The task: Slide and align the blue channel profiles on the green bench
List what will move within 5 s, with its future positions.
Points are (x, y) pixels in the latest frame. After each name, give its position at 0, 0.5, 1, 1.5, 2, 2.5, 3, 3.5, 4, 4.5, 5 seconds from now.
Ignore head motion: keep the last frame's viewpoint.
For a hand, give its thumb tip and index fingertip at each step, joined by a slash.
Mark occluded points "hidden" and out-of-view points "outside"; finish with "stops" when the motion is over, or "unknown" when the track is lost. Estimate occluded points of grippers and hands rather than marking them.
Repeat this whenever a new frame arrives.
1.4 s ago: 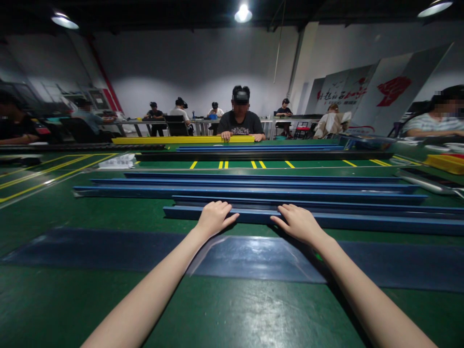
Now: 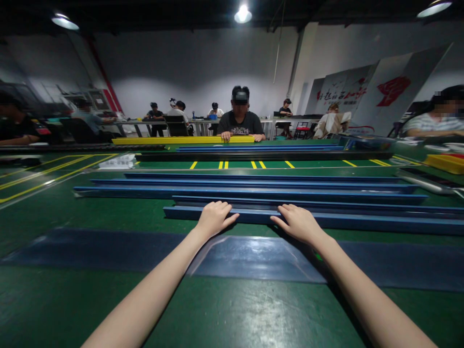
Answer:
long blue channel profile: (326, 216) (326, 216) (326, 216) (326, 216) (324, 217) (318, 214) (319, 214) (321, 215) (314, 214) (309, 216) (304, 217)
left hand: (238, 214)/(227, 215) (238, 215)/(227, 215) (238, 215)/(227, 215) (237, 215)/(229, 214) (213, 215)/(206, 211) (200, 212)/(193, 211) (199, 211)/(193, 211) (199, 212)/(191, 212) (200, 212)/(190, 215) (193, 215)/(185, 213) (190, 215)/(180, 213)
right hand: (272, 217)/(279, 216) (272, 217)/(279, 216) (272, 217)/(279, 216) (273, 217)/(280, 216) (268, 217)/(269, 216) (236, 216)/(240, 214) (237, 214)/(236, 213) (236, 215)/(236, 213) (237, 217)/(239, 216) stops

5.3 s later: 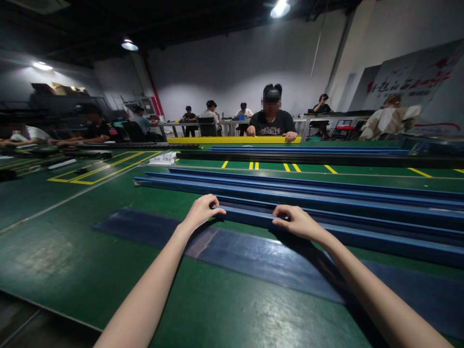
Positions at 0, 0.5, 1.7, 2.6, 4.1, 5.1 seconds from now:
long blue channel profile: (361, 234) (365, 234) (363, 233) (353, 228) (407, 240) (350, 223)
left hand: (226, 211)/(216, 209) (223, 211)/(213, 208) (223, 210)/(215, 212) (220, 213)/(211, 211) (293, 226)/(283, 224) (243, 210)/(238, 208)
right hand: (273, 221)/(273, 220) (274, 221)/(274, 220) (268, 221)/(269, 221) (231, 217)/(235, 216) (329, 230)/(334, 235) (329, 224)/(332, 227)

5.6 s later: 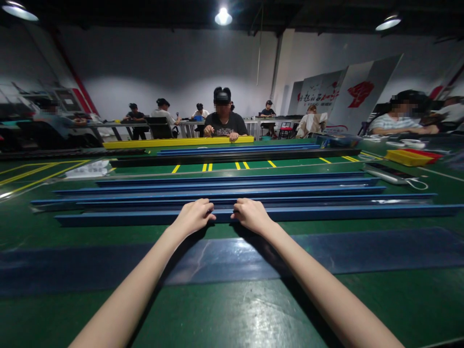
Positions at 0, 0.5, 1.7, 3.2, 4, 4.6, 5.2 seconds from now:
long blue channel profile: (257, 211) (240, 209) (232, 203) (233, 198) stops
long blue channel profile: (240, 179) (240, 179) (240, 179) (240, 179) (237, 176) (236, 172) (232, 207)
left hand: (214, 216)/(211, 217) (197, 213)/(194, 215) (205, 192)/(205, 193) (221, 175)/(219, 180) (222, 169)/(218, 176) (215, 157)/(211, 165) (203, 189)/(201, 199)
right hand: (232, 216)/(236, 216) (255, 212)/(262, 211) (258, 202)/(266, 202) (250, 178)/(252, 180) (245, 167)/(251, 175) (255, 155)/(259, 164) (253, 188)/(257, 199)

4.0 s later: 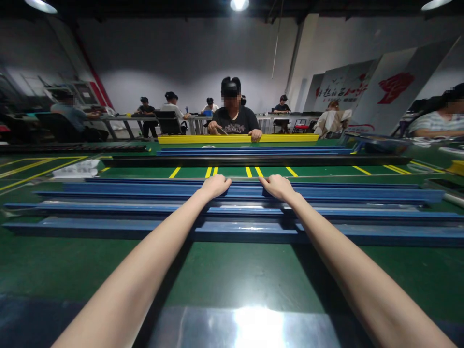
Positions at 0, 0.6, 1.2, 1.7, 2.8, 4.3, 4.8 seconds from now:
long blue channel profile: (248, 189) (249, 189) (242, 247) (229, 257) (247, 259) (247, 237) (245, 235)
left hand: (229, 179)/(224, 187) (219, 168)/(214, 177) (196, 224)/(195, 235) (191, 238)/(189, 250) (244, 254)/(239, 243) (233, 229)/(230, 229) (231, 228)/(230, 227)
right hand: (259, 177)/(267, 188) (281, 169)/(283, 180) (280, 231)/(281, 243) (264, 242)/(266, 251) (308, 252)/(312, 263) (301, 233)/(294, 222) (297, 232)/(290, 221)

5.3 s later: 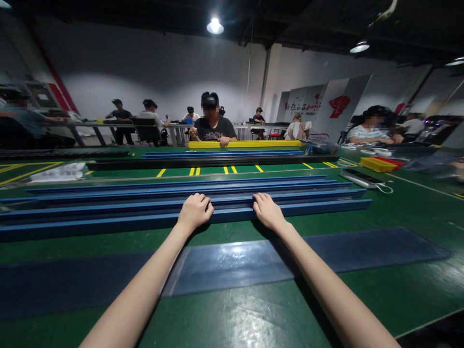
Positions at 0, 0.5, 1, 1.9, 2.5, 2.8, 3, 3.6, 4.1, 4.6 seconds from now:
long blue channel profile: (222, 212) (221, 211) (225, 216) (224, 220) (209, 224) (202, 223) (202, 222) (191, 224) (175, 225) (171, 224)
left hand: (209, 203)/(209, 203) (209, 204)/(211, 202) (213, 203)/(209, 207) (234, 211)/(227, 210) (239, 215)/(233, 211) (237, 213)/(232, 209) stops
right hand: (255, 203)/(252, 198) (267, 205)/(267, 197) (265, 201)/(270, 203) (288, 203)/(285, 206) (258, 209)/(261, 215) (274, 204)/(277, 211) (290, 203)/(290, 207) (280, 203)/(281, 213) (262, 206)/(264, 215) (296, 202)/(295, 206)

